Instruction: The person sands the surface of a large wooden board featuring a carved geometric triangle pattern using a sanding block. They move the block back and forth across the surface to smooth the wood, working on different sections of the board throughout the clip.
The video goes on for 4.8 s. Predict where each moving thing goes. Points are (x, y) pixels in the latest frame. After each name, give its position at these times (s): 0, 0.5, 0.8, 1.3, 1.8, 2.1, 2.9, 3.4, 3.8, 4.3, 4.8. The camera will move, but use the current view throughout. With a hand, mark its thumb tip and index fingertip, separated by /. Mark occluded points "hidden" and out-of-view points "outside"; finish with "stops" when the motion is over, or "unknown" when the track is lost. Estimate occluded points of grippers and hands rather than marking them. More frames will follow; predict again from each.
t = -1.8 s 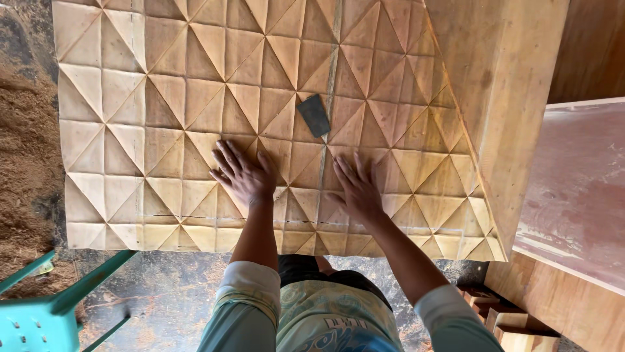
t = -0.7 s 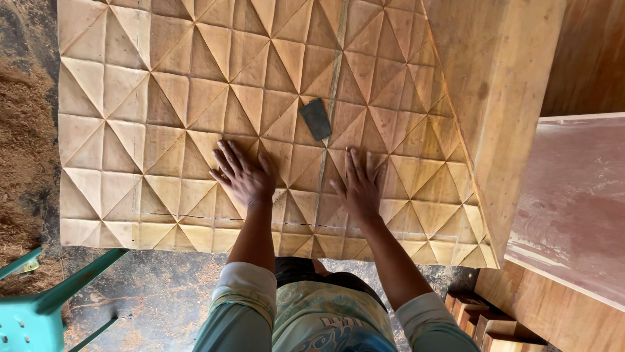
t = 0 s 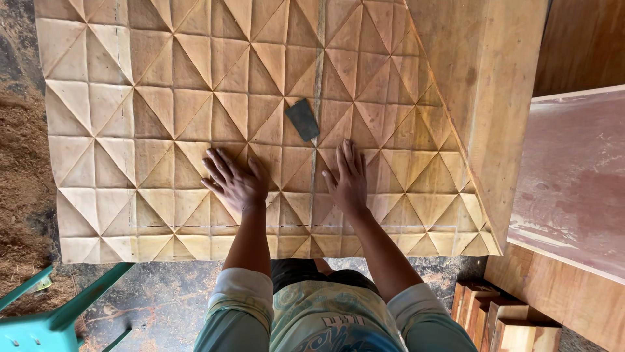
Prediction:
small reddish-brown sanding block: (348, 147) (356, 156) (356, 157) (370, 152) (360, 149) (359, 150) (376, 146) (378, 148) (383, 143) (361, 148) (353, 119)
right hand: (323, 171)/(338, 145) (368, 151)/(368, 144) (344, 168)/(353, 151) (372, 159)/(372, 147) (352, 159)/(352, 150) (357, 158)/(359, 143) (373, 159)/(375, 143) (360, 158)/(356, 158) (364, 153)/(373, 140) (357, 154)/(356, 138) (346, 139)/(350, 121)

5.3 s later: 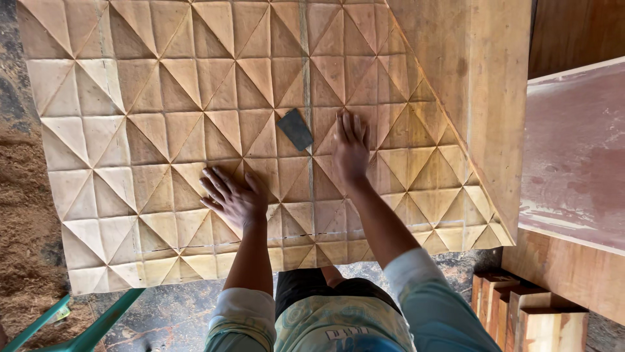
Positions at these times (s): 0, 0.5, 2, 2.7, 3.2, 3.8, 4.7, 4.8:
small reddish-brown sanding block: (343, 115) (336, 155) (337, 149) (337, 151) (350, 179) (341, 181) (340, 162) hidden
right hand: (344, 140)/(342, 120) (327, 163)/(329, 144) (324, 168)/(332, 148) (339, 160)/(335, 147) (354, 181)/(356, 176) (332, 196)/(335, 176) (334, 190)/(337, 170) (332, 191)/(337, 169)

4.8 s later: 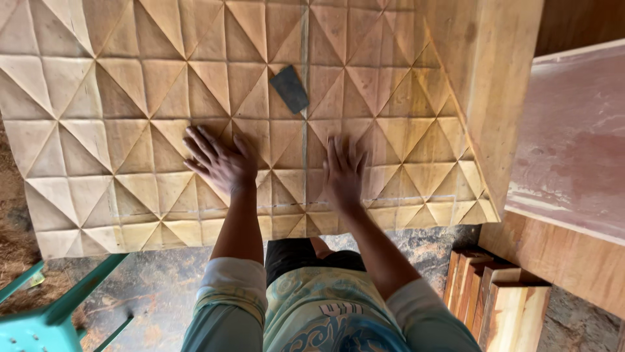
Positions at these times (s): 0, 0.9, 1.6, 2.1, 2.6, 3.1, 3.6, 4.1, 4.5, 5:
dark gray sandpaper sheet: (290, 89) (290, 89) (290, 89) (290, 89) (290, 89) (313, 68) (337, 65) (347, 69) (321, 117) (318, 131)
left hand: (236, 130)/(196, 121) (236, 119)/(193, 108) (238, 121)/(198, 112) (241, 119)/(201, 109) (252, 116)/(216, 98) (325, 103)/(327, 71) (339, 88)/(341, 55) (331, 79)/(328, 63) (288, 112)/(277, 106) (297, 118)/(292, 115)
right hand: (325, 156)/(332, 132) (327, 145)/(330, 122) (326, 146)/(329, 122) (324, 140)/(327, 114) (336, 147)/(336, 121) (341, 147)/(345, 112) (348, 136)/(350, 105) (359, 131)/(360, 111) (361, 138)/(358, 101) (356, 141)/(355, 102)

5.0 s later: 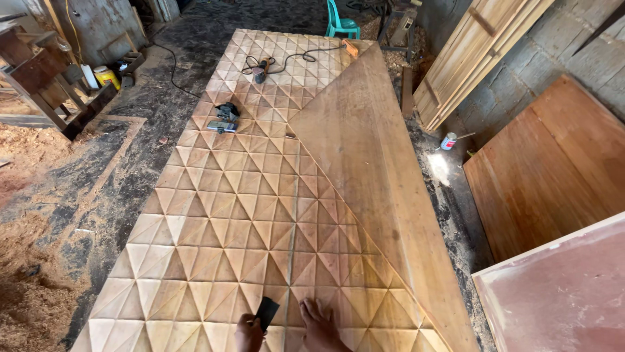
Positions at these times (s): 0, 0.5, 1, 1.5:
dark gray sandpaper sheet: (266, 313) (253, 299) (260, 288) (260, 288)
small reddish-brown sanding block: hidden hidden (303, 315) (308, 302)
left hand: (259, 312)/(257, 311) (265, 315)/(256, 296) (315, 350)/(302, 313) (323, 333)/(315, 299)
right hand: (305, 336)/(303, 302) (295, 343)/(300, 310) (332, 346)/(337, 314) (347, 342)/(355, 310)

